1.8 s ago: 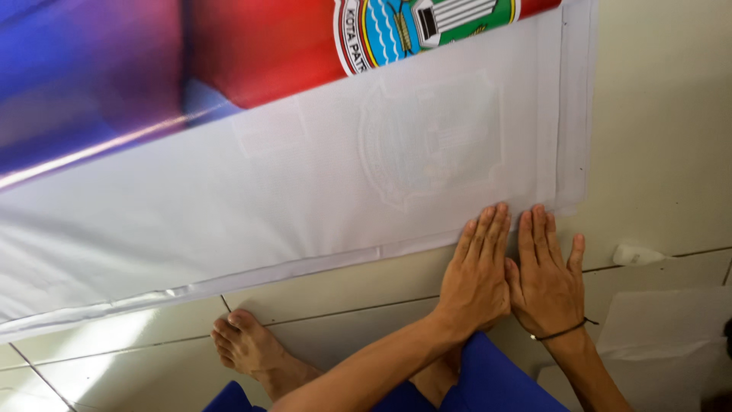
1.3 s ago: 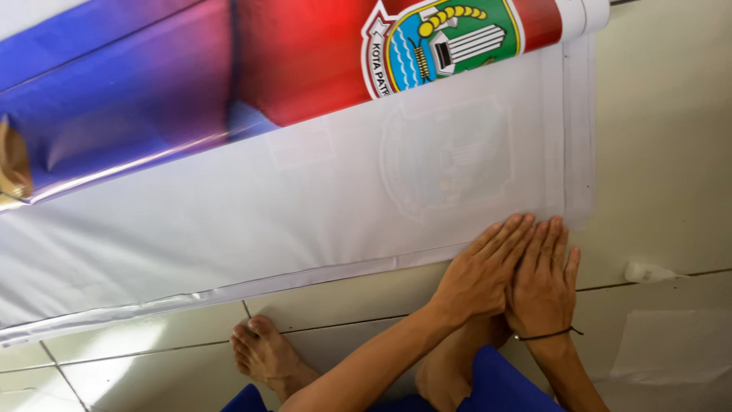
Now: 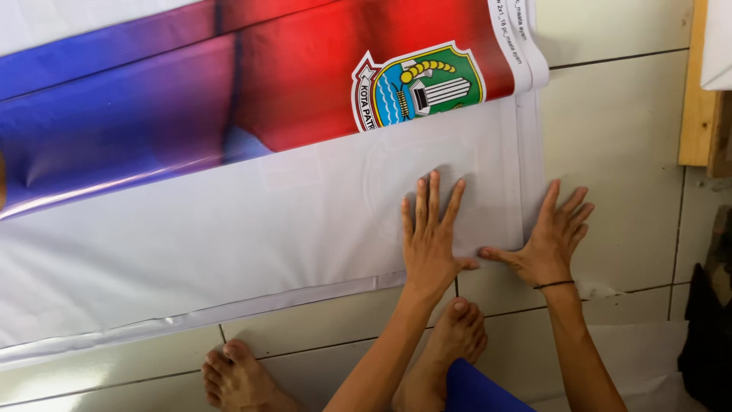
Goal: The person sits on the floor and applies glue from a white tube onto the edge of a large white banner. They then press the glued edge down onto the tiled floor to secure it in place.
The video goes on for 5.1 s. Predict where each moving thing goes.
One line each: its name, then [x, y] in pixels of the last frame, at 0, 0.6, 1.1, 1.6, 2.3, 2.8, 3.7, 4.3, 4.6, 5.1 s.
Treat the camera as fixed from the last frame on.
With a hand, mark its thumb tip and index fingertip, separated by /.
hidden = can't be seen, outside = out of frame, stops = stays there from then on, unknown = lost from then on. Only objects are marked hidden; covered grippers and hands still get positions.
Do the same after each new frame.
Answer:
white-backed printed vinyl banner: [280, 223] [280, 220] [267, 222] [284, 225] [287, 218] [288, 219] [296, 224] [288, 220] stops
left hand: [475, 274]/[462, 187] [488, 266]/[464, 178] [485, 267]/[462, 188] [345, 289]/[319, 210] [454, 322]/[471, 284] [374, 320]/[396, 286] [380, 298]/[382, 277] [394, 297]/[396, 278] [412, 302]/[425, 276] [425, 321]/[436, 273]
right hand: [479, 259]/[564, 186] [498, 260]/[551, 172] [519, 259]/[547, 163] unknown

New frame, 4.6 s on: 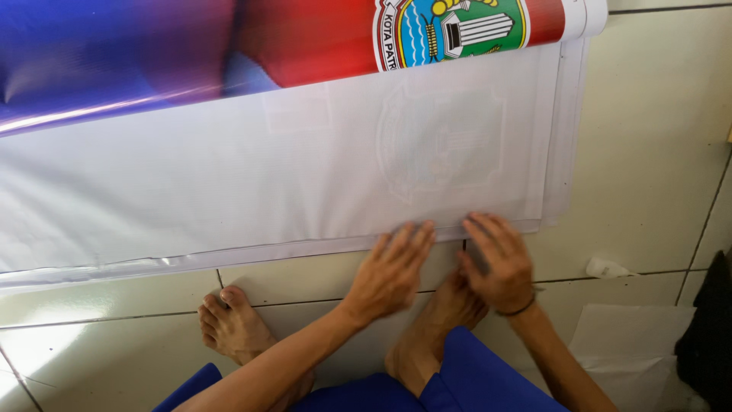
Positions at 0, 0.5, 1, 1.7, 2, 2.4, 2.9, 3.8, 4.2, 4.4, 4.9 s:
left hand: [415, 267]/[433, 241] [427, 286]/[444, 239] [449, 281]/[473, 230] [460, 276]/[492, 227] [462, 277]/[491, 226] [463, 276]/[495, 229] [459, 270]/[493, 235] [463, 269]/[492, 233] [463, 271]/[493, 233] [453, 278]/[481, 237] [419, 272]/[432, 247]
right hand: [458, 261]/[464, 231] [434, 284]/[448, 234] [456, 276]/[481, 230] [477, 267]/[504, 229] [483, 261]/[514, 224] [493, 260]/[511, 226] [570, 257]/[520, 247] [515, 258]/[514, 252] [532, 247]/[537, 225] [476, 277]/[494, 234] [497, 264]/[503, 233]

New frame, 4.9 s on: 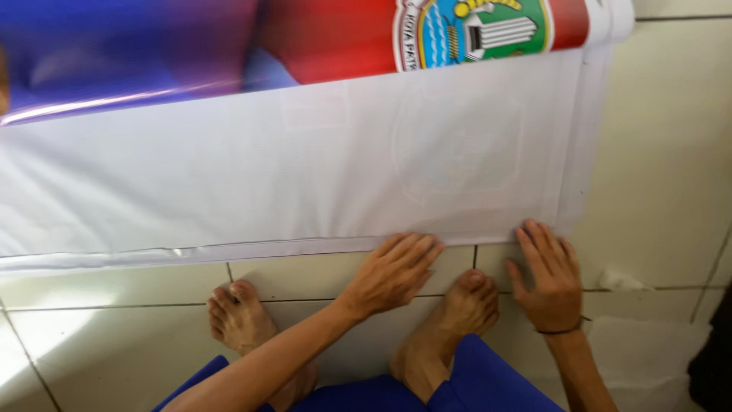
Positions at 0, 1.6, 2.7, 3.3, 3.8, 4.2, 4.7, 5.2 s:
white-backed printed vinyl banner: [309, 166] [266, 23] stops
white-backed printed vinyl banner: hidden [272, 185] [289, 174] [277, 195] [270, 187] [240, 188] [211, 200] [186, 205]
small white glue tube: [619, 280] [619, 280] [619, 280] [619, 280] [619, 280] [619, 280] [337, 174] [237, 169]
left hand: [428, 274]/[442, 250] [166, 50]/outside [396, 243]/[405, 229] [77, 266]/[108, 261] [246, 256]/[242, 242] [266, 253]/[256, 236] [213, 264]/[196, 251] [196, 269]/[178, 262]
right hand: [508, 270]/[515, 239] [262, 287]/[270, 281] [471, 224]/[471, 216] [518, 230]/[499, 216] [559, 275]/[592, 285] [642, 255]/[643, 276] [380, 184]/[387, 160] [252, 169]/[246, 159]

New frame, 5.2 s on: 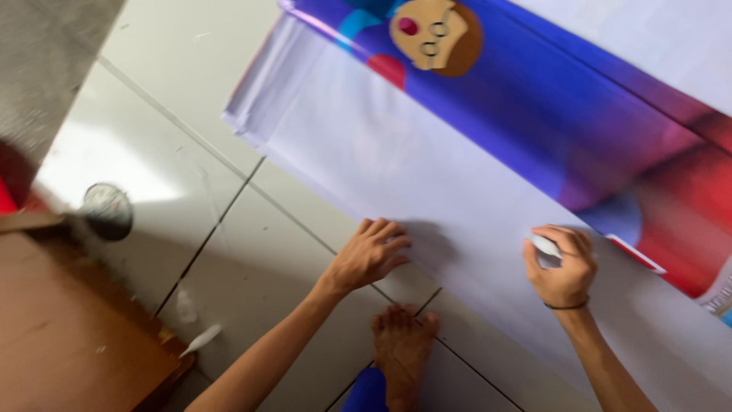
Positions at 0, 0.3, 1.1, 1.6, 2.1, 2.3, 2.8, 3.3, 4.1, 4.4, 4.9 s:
white-backed printed vinyl banner: [480, 235] [475, 237] [491, 234] [480, 234] [490, 230] [497, 231] [497, 231] [495, 231] [462, 215] [460, 208] [465, 213]
left hand: [409, 267]/[405, 253] [431, 281]/[431, 265] [480, 306]/[483, 295] [480, 290]/[482, 286] [481, 292]/[494, 281] [481, 296]/[498, 280] [485, 288]/[500, 272] [489, 283]/[488, 282] [333, 214]/[341, 188] [350, 200]/[366, 187] [244, 125]/[263, 123]
right hand: [528, 242]/[537, 236] [526, 302]/[554, 289] [545, 343]/[546, 333] [538, 346]/[542, 330] [494, 311]/[506, 303] [503, 305]/[510, 299] [500, 313]/[513, 295] [503, 310]/[512, 290] [548, 299]/[522, 297] [527, 296]/[521, 291] [538, 335]/[519, 321]

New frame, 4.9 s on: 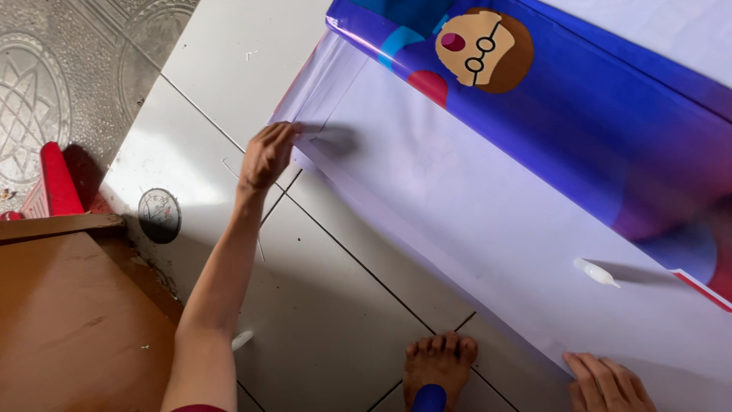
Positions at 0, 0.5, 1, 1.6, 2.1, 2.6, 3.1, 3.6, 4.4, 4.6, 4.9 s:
white-backed printed vinyl banner: [515, 240] [515, 247] [514, 264] [506, 270] [545, 265] [555, 264] [549, 265] [548, 264] [546, 250] [543, 242] [538, 233]
left hand: [291, 140]/[309, 139] [303, 138]/[303, 135] [438, 369]/[444, 346] [479, 328]/[492, 314] [570, 348]/[574, 355] [600, 342]/[610, 331] [597, 343]/[609, 327] [594, 341]/[609, 327] [432, 229]/[434, 235] [392, 201]/[391, 199] [345, 156]/[334, 145]
right hand: [593, 379]/[572, 360] outside/[633, 405] outside outside [636, 404]/[635, 400] [643, 390]/[650, 384] [649, 400]/[683, 404] [646, 402]/[690, 408] [535, 367]/[552, 316] [516, 354]/[535, 300] [469, 318]/[488, 266]

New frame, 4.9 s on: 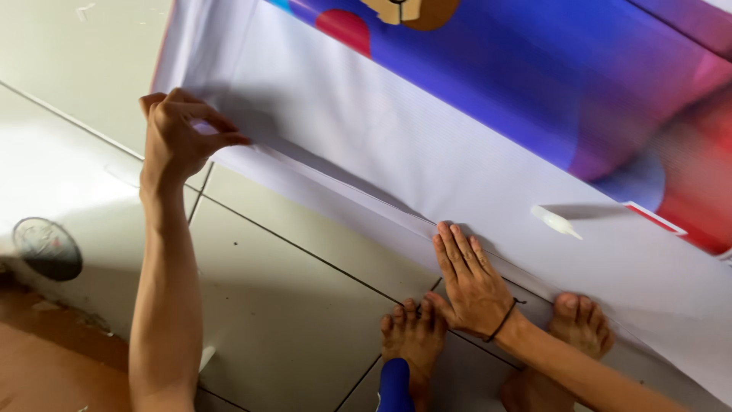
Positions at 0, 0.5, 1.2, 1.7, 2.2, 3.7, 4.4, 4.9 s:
white-backed printed vinyl banner: [480, 200] [433, 181] [400, 169] [398, 165] [392, 165] stops
left hand: [250, 146]/[232, 134] [210, 132]/[193, 111] [209, 157]/[203, 139] [207, 142]/[213, 142] [215, 129]/[185, 118] [212, 120]/[181, 110] [212, 118]/[181, 109] [214, 117]/[164, 92]
right hand: [423, 299]/[435, 243] [339, 260]/[349, 206] [319, 258]/[334, 200] [320, 256]/[336, 200] [316, 258]/[331, 199] [289, 251]/[318, 188] [259, 227]/[269, 171] [213, 207]/[225, 141]

